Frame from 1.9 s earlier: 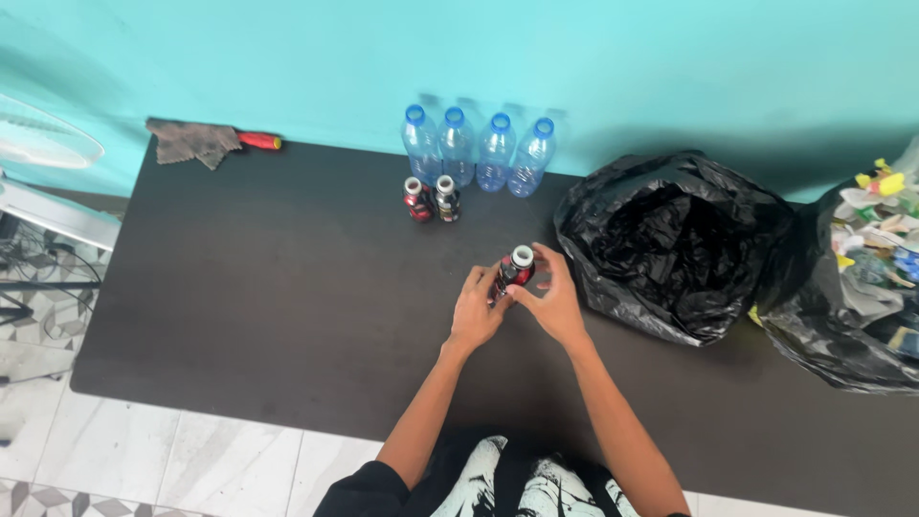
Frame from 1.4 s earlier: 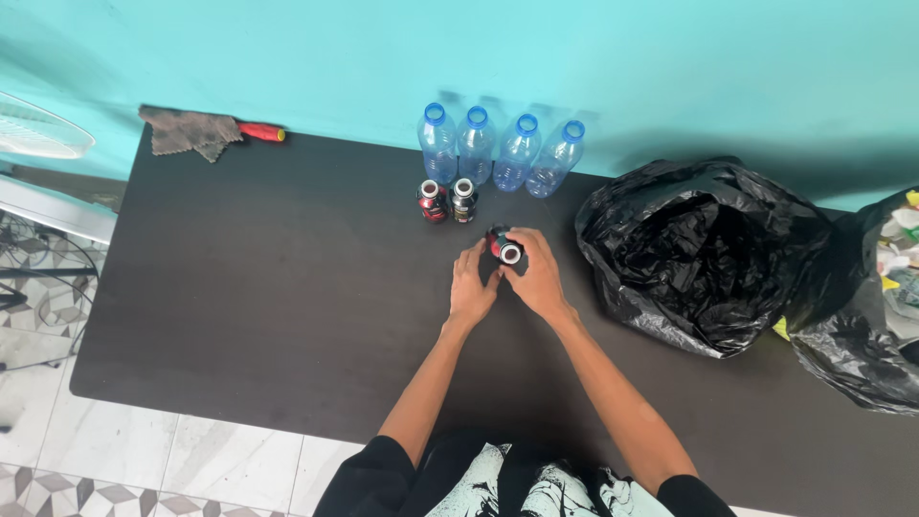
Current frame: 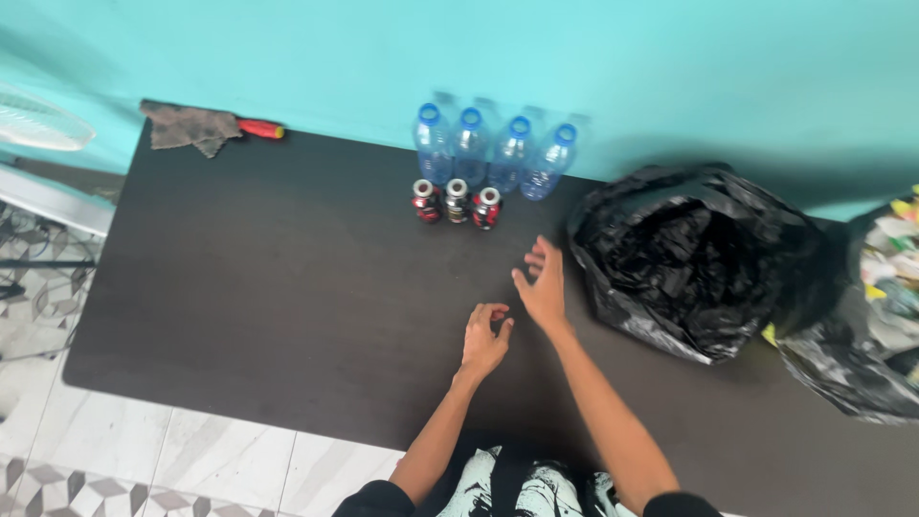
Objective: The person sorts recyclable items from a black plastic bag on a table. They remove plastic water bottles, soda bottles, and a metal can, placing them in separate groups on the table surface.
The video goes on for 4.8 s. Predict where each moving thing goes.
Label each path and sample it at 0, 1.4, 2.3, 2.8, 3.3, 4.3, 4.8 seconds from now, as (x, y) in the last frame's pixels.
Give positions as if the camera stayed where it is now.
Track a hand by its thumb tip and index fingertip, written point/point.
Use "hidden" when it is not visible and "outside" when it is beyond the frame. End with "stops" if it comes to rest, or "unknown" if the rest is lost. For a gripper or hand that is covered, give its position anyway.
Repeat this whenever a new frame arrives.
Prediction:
small clear plastic wrapper: hidden outside outside outside outside (841, 408) (731, 400)
left hand: (509, 321)/(506, 309) (667, 368)/(666, 361) (783, 395)/(777, 391) (782, 390)/(776, 386) (778, 391)/(771, 385) (783, 398)/(773, 381) (701, 395)/(692, 394)
right hand: (516, 274)/(541, 239) (740, 377)/(750, 365) (904, 440)/(906, 441) outside outside (806, 404)/(811, 386) (729, 406)/(727, 392)

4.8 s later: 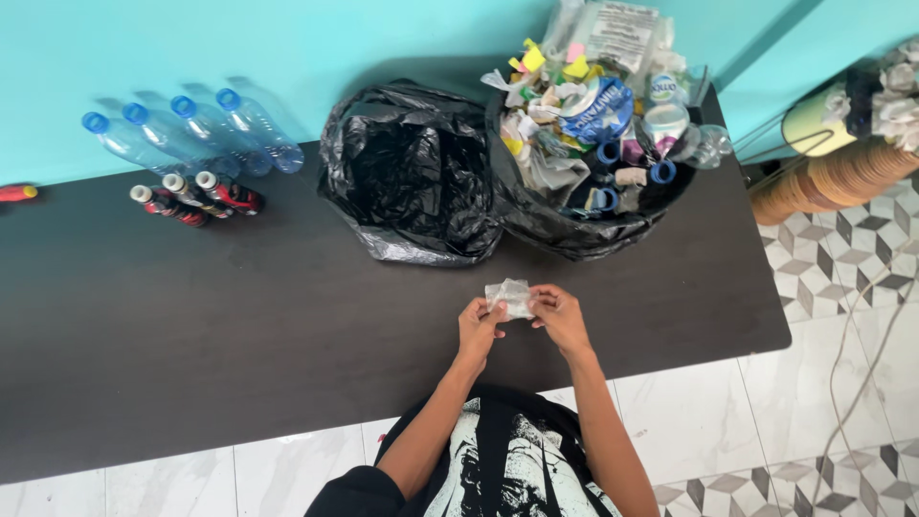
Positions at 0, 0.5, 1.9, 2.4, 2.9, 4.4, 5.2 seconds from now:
blue Bintang can: (597, 111) (597, 111) (597, 111) (581, 114) (574, 127) (560, 175) (560, 175)
clear water bottle with blue neck: (609, 152) (609, 152) (609, 152) hidden hidden (622, 143) (638, 154)
left hand: (504, 304)/(502, 307) (503, 316)/(497, 310) (503, 289)/(501, 291) (498, 287)/(496, 289) (485, 283)/(485, 286) (498, 285)/(496, 287) (505, 290)/(502, 288)
right hand: (530, 303)/(529, 292) (540, 309)/(538, 296) (669, 204)/(690, 195) (582, 142)/(598, 93) (584, 147)/(602, 113) (607, 150)/(624, 126) (653, 152)/(697, 147)

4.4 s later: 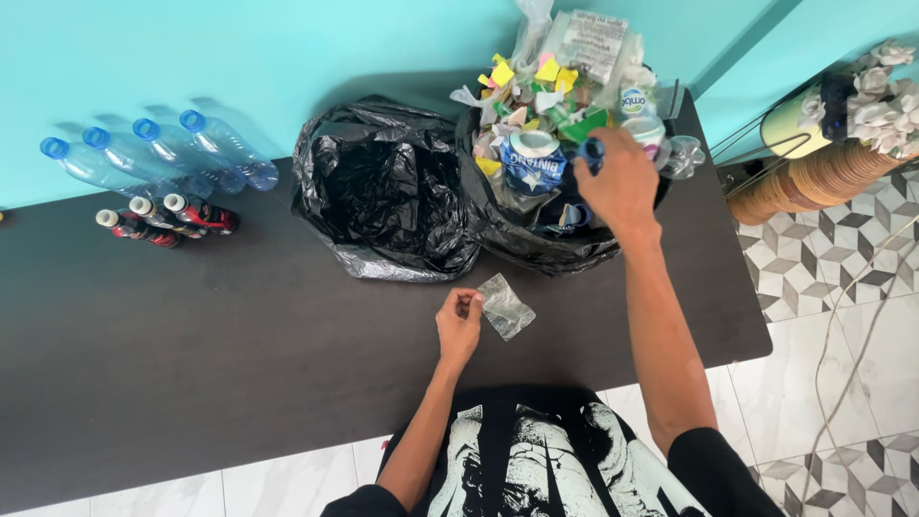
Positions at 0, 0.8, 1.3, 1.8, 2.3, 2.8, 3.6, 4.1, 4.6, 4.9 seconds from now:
clear water bottle with blue neck: (590, 152) (602, 165) (641, 166) (498, 129) (296, 261) (272, 285) (278, 171) (288, 161) (288, 162) (267, 148)
left hand: (480, 296)/(478, 297) (487, 300)/(485, 298) (482, 300)/(480, 297) (433, 305)/(431, 299) (291, 308)/(252, 286) (270, 320)/(244, 287) (282, 322)/(269, 304) (289, 336)/(284, 323) (285, 335)/(282, 325) (279, 335)/(275, 325)
right hand: (578, 158)/(592, 135) (618, 162)/(660, 156) (731, 179)/(742, 178) (606, 183)/(579, 193) (382, 228)/(382, 228) (290, 252)/(315, 229) (288, 184)/(303, 130) (297, 176)/(309, 128) (296, 181)/(317, 127) (304, 180)/(322, 140)

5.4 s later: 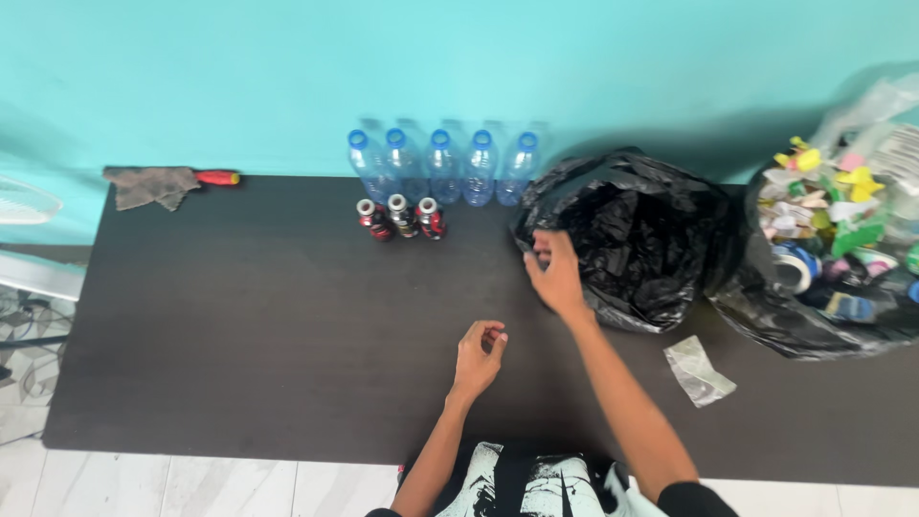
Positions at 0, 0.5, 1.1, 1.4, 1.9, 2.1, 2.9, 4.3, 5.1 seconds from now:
clear water bottle with blue neck: (852, 306) (852, 306) (852, 306) (852, 306) (852, 306) (861, 316) (877, 314) outside (792, 307)
left hand: (504, 336)/(501, 327) (555, 345)/(553, 343) (636, 355)/(632, 353) (647, 360)/(643, 356) (661, 365)/(658, 362) (662, 368)/(658, 364) (654, 367)/(651, 363) (652, 365)/(646, 358) (666, 356)/(652, 312)
right hand: (529, 256)/(536, 235) (622, 325)/(630, 312) (721, 346)/(727, 339) (758, 352)/(760, 350) (857, 343)/(857, 346) (851, 329)/(865, 329) (858, 309)/(901, 307) outside (904, 284)/(873, 292)

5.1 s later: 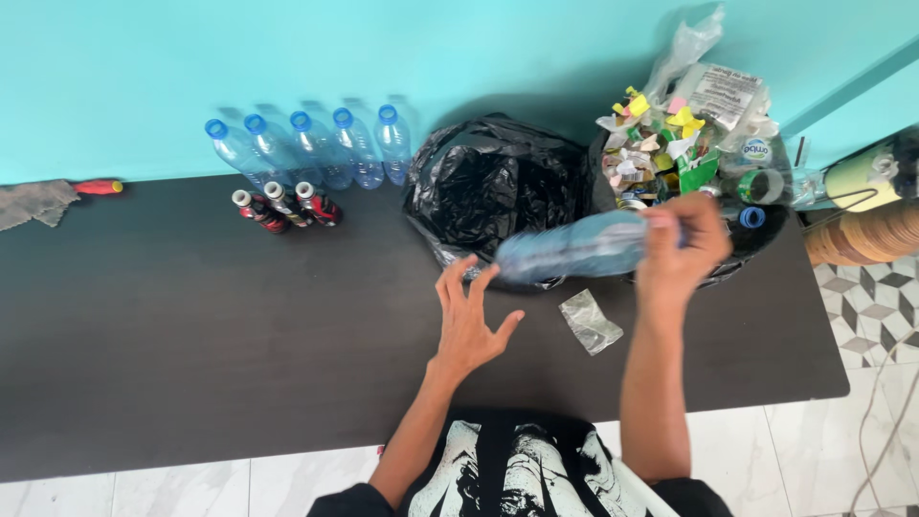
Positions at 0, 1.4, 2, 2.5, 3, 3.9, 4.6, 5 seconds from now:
clear water bottle with blue neck: (582, 247) (161, 228) (182, 203) (185, 204) (201, 160) stops
left hand: (516, 314)/(492, 273) (209, 255)/(178, 237) (218, 232)/(193, 209) (222, 239)/(175, 213) (222, 317)/(218, 317) (381, 336)/(381, 340) (488, 342)/(484, 342) (510, 334)/(506, 336)
right hand: (659, 209)/(658, 223) (318, 293)/(327, 279) (339, 317)/(350, 307) (353, 315)/(365, 305) (355, 315)/(366, 307) (453, 341)/(457, 332) (568, 342)/(569, 333) (646, 323)/(647, 318)

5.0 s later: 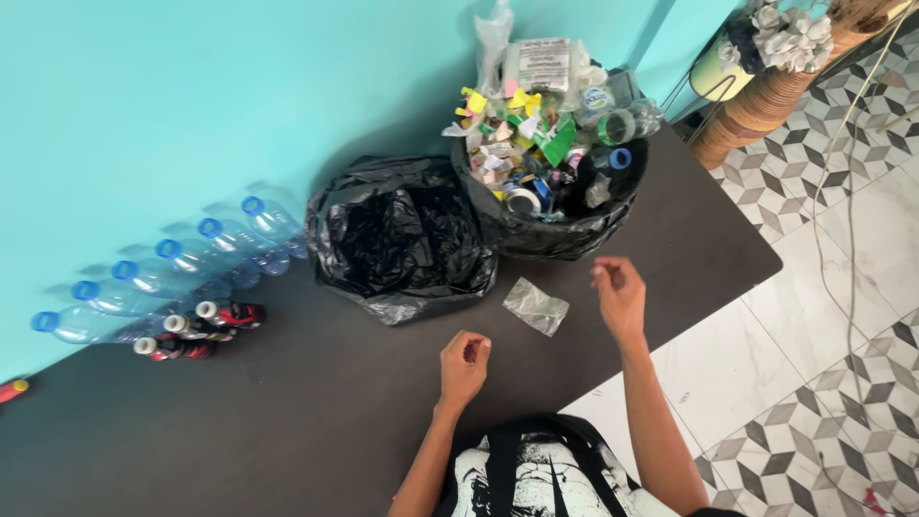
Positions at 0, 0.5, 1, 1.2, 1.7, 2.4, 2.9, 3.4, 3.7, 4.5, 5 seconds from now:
clear water bottle with blue neck: (619, 159) (631, 164) (637, 164) (648, 153) (669, 137) (592, 160) (539, 117) (539, 181) (499, 251) (345, 386) (270, 422)
left hand: (488, 340)/(485, 343) (494, 329)/(491, 332) (520, 319)/(516, 323) (523, 318)/(520, 321) (517, 319)/(514, 323) (559, 246)/(535, 222) (587, 138)/(555, 118) (573, 198)/(529, 164) (501, 261)/(480, 235) (383, 397)/(332, 386) (320, 422)/(283, 418)
right hand: (599, 269)/(598, 264) (617, 178)/(640, 156) (619, 178)/(638, 158) (631, 166)/(648, 145) (678, 140)/(703, 123) (680, 176)/(655, 170) (644, 199)/(607, 203) (614, 221)/(593, 227) (580, 245)/(551, 222) (368, 361)/(365, 328) (320, 401)/(316, 365)

